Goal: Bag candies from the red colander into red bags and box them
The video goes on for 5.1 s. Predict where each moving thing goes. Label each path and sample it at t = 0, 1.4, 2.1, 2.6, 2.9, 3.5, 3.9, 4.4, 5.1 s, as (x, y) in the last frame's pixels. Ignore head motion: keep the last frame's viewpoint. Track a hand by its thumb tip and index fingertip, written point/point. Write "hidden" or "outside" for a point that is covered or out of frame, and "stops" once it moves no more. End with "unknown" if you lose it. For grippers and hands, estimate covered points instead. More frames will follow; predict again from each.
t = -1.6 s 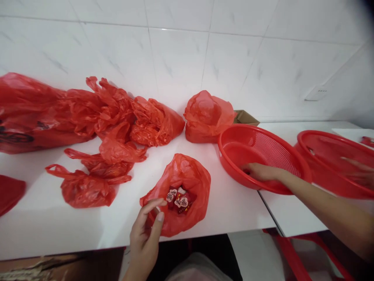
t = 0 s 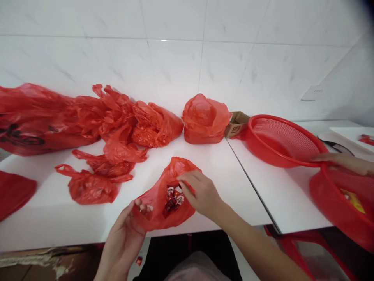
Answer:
red plastic bag: (168, 198) (189, 195) (182, 188) (186, 185) (192, 176) (189, 183) (194, 179) (194, 188) (196, 189)
left hand: (138, 203)/(136, 201) (200, 174)/(194, 173) (190, 170)/(191, 170) (176, 166)/(190, 156) (166, 178)/(172, 176) (175, 170)/(177, 176) (177, 172)/(179, 176) (182, 183)/(186, 176) (192, 179)/(195, 179)
right hand: (186, 185)/(179, 180) (181, 168)/(176, 167) (192, 169)/(183, 158) (191, 159)/(185, 162) (210, 152)/(208, 158) (200, 175)/(197, 169) (209, 165)/(208, 159) (204, 181)/(201, 180) (206, 175)/(202, 175)

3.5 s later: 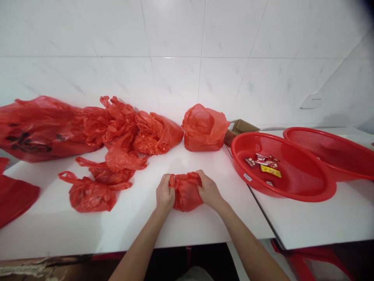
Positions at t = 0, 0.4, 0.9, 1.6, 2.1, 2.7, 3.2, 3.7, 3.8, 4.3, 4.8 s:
red plastic bag: (187, 192) (192, 187) (192, 197) (194, 198) (195, 191) (195, 188) (194, 192) (193, 187) (193, 186) (192, 185) (194, 183)
left hand: (173, 179)/(175, 184) (176, 180)/(177, 185) (180, 192)/(185, 185) (190, 188)/(193, 188) (191, 189)/(196, 183) (178, 188)/(185, 187) (182, 177)/(184, 184) (181, 175)/(181, 177) (180, 176)/(181, 177) (176, 178)/(178, 178) (172, 183)/(174, 185)
right hand: (198, 184)/(195, 178) (207, 174)/(207, 167) (202, 190)/(200, 189) (204, 184)/(200, 184) (203, 169)/(200, 171) (214, 164)/(211, 165) (207, 167)/(204, 165) (206, 167)/(205, 166) (206, 168)/(205, 167) (211, 168)/(210, 167) (221, 166)/(219, 165)

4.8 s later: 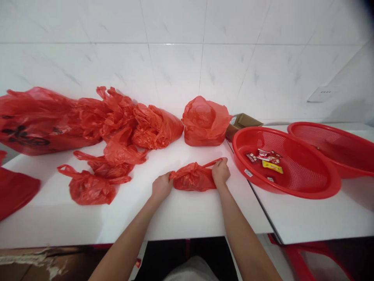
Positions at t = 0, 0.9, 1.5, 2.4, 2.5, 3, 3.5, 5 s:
red plastic bag: (193, 178) (169, 185) (83, 208) stops
red plastic bag: (123, 150) (123, 150) (123, 150) (173, 161) (176, 174) (184, 178) (188, 181) (206, 204)
red and white candy packets: (268, 157) (268, 157) (268, 157) (268, 157) (268, 157) (268, 157) (268, 157) (249, 145)
left hand: (171, 177)/(173, 179) (157, 173)/(162, 174) (79, 192)/(85, 188) (161, 171)/(159, 174) (164, 177)/(163, 179) (159, 188)/(156, 182) (167, 178)/(170, 164) (179, 189)/(176, 174)
right hand: (221, 161)/(219, 160) (221, 161)/(223, 159) (216, 163)/(218, 161) (184, 174)/(184, 169) (184, 181)/(181, 175) (211, 174)/(206, 172) (208, 176)/(207, 169) (241, 148)/(241, 143)

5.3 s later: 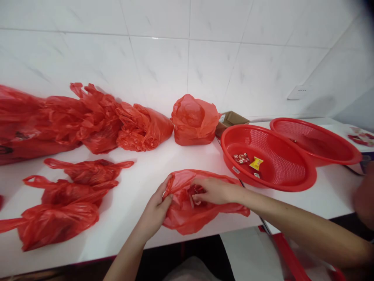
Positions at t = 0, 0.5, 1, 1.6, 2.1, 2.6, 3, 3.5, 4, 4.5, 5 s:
red plastic bag: (196, 203) (198, 204) (197, 204) (192, 209) (195, 208) (194, 209) (174, 214) (157, 208) (171, 216) (174, 216) (174, 193)
yellow and red candy packets: (254, 162) (249, 164) (229, 177) (190, 205) (185, 205) (185, 205) (185, 205) hidden hidden hidden hidden
small dark wrapped candy: (257, 176) (257, 176) (257, 176) (257, 176) (238, 176) (202, 178) hidden hidden hidden hidden hidden
left hand: (174, 192)/(173, 175) (168, 203)/(163, 180) (164, 208)/(154, 185) (165, 199)/(164, 198) (159, 204)/(160, 202) (158, 202)/(159, 198) (122, 215)/(119, 216) (63, 170)/(73, 174) (180, 207)/(185, 167) (174, 165)/(180, 185) (166, 189)/(179, 188)
right hand: (194, 191)/(192, 182) (243, 165)/(243, 146) unknown

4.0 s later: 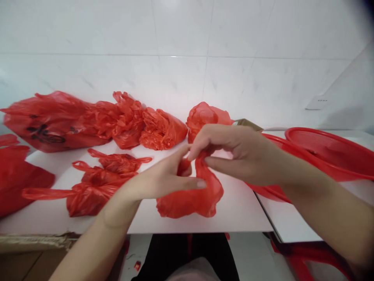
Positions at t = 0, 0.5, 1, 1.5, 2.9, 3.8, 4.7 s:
red plastic bag: (190, 193) (189, 197) (190, 181) (192, 193) (187, 175) (188, 170) (186, 176)
left hand: (200, 181)/(204, 155) (194, 155)/(197, 172) (185, 176)/(196, 176) (184, 169)/(199, 162) (177, 158)/(176, 169) (178, 159)/(175, 163) (164, 168)/(166, 173)
right hand: (208, 157)/(193, 164) (203, 158)/(198, 154) (197, 151)/(189, 146) (196, 168)/(194, 168) (203, 170)/(203, 171) (202, 165)/(201, 166) (206, 158)/(204, 159)

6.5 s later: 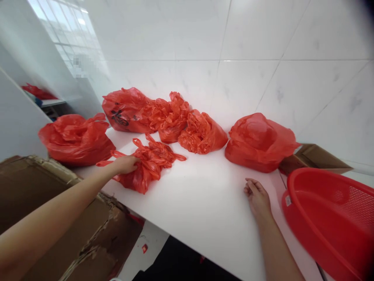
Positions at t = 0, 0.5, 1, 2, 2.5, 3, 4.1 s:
red plastic bag: (136, 175) (144, 169) (137, 162) stops
left hand: (140, 166)/(140, 164) (142, 160)/(150, 157) (138, 196)/(141, 191) (196, 162)/(198, 163) (239, 170)/(240, 160) (236, 174)/(240, 164) unknown
right hand: (247, 181)/(247, 180) (248, 181)/(246, 180) (246, 181)/(245, 180) (237, 177)/(234, 177) unknown

